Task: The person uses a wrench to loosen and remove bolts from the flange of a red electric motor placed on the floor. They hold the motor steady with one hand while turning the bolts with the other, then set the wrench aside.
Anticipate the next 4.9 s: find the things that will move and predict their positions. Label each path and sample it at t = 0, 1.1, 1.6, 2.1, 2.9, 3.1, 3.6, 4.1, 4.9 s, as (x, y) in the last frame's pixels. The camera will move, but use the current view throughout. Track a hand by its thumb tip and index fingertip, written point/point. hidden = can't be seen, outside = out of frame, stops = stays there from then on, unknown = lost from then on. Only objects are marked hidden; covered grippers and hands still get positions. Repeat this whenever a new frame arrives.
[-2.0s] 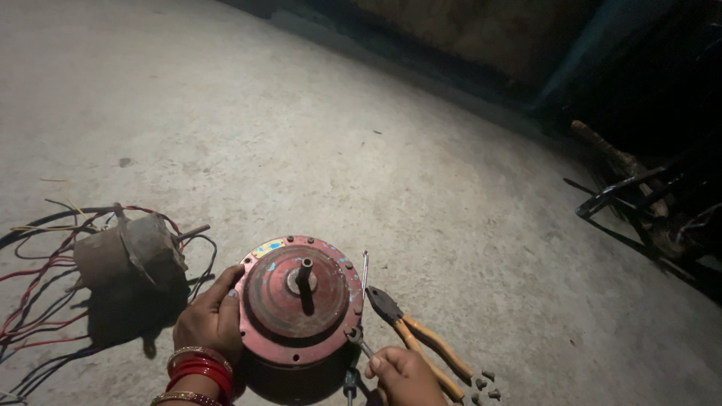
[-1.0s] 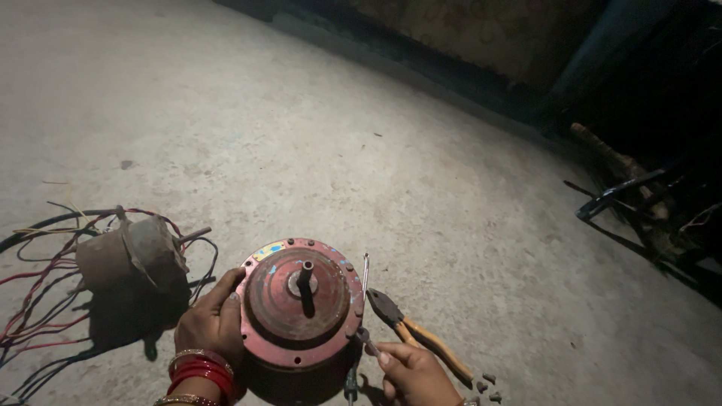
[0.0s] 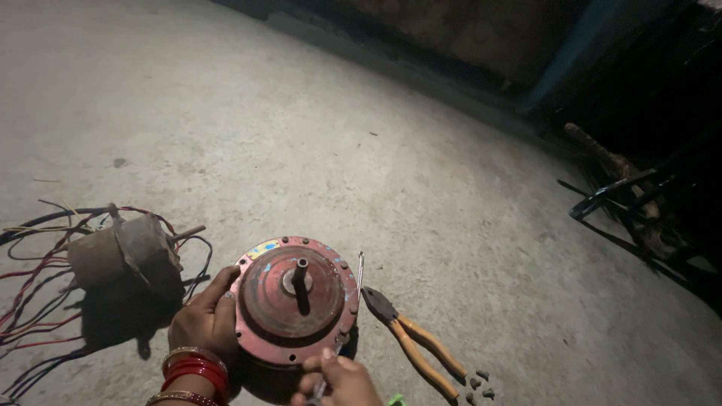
small silver open-end wrench: (326, 370) (344, 362) (354, 358) (359, 349) (325, 368) (318, 370) (371, 344) (365, 339) (339, 357)
right hand: (328, 354)/(312, 369) (338, 358)/(329, 373) (351, 369)/(339, 372) (364, 351)/(348, 355) (329, 352)/(313, 361) (328, 348)/(306, 356) (374, 345)/(367, 349) (370, 338)/(370, 353) (339, 360)/(325, 374)

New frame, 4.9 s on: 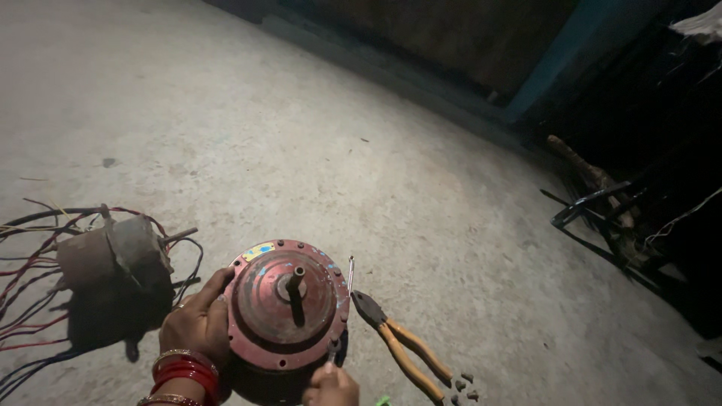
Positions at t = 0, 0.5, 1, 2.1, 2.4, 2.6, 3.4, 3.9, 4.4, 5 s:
small silver open-end wrench: (331, 361) (303, 382) (352, 351) (328, 357) (324, 359) (314, 358) (356, 358) (354, 351) (351, 351) (338, 353)
right hand: (330, 364)/(316, 378) (329, 363)/(319, 382) (358, 353)/(359, 376) (322, 354)/(303, 371) (318, 359)/(295, 373) (308, 362)/(290, 381) (364, 364)/(357, 363) (363, 358)/(355, 364) (358, 357)/(356, 379) (339, 361)/(327, 383)

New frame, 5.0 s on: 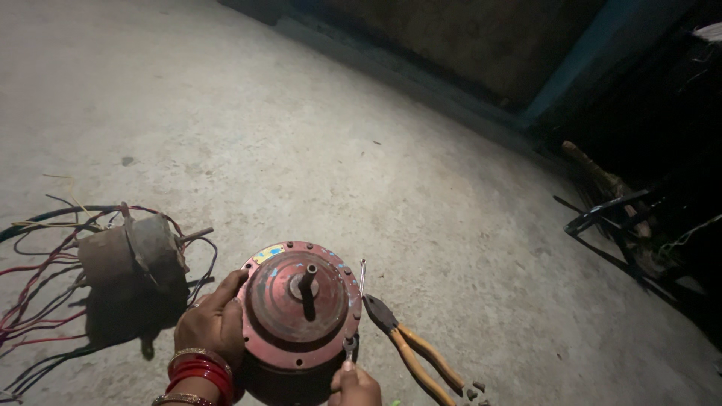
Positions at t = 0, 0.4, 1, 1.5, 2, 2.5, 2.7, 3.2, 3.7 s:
small silver open-end wrench: (350, 356) (360, 353) (383, 314) (369, 339) (354, 358) (354, 357) (361, 356) (372, 326) (368, 340)
right hand: (350, 364)/(338, 386) (365, 359)/(368, 383) (386, 313)/(384, 329) (374, 338)/(382, 355) (356, 367)/(350, 380) (358, 365)/(352, 380) (366, 362)/(369, 379) (381, 329)/(381, 333) (383, 347)/(385, 357)

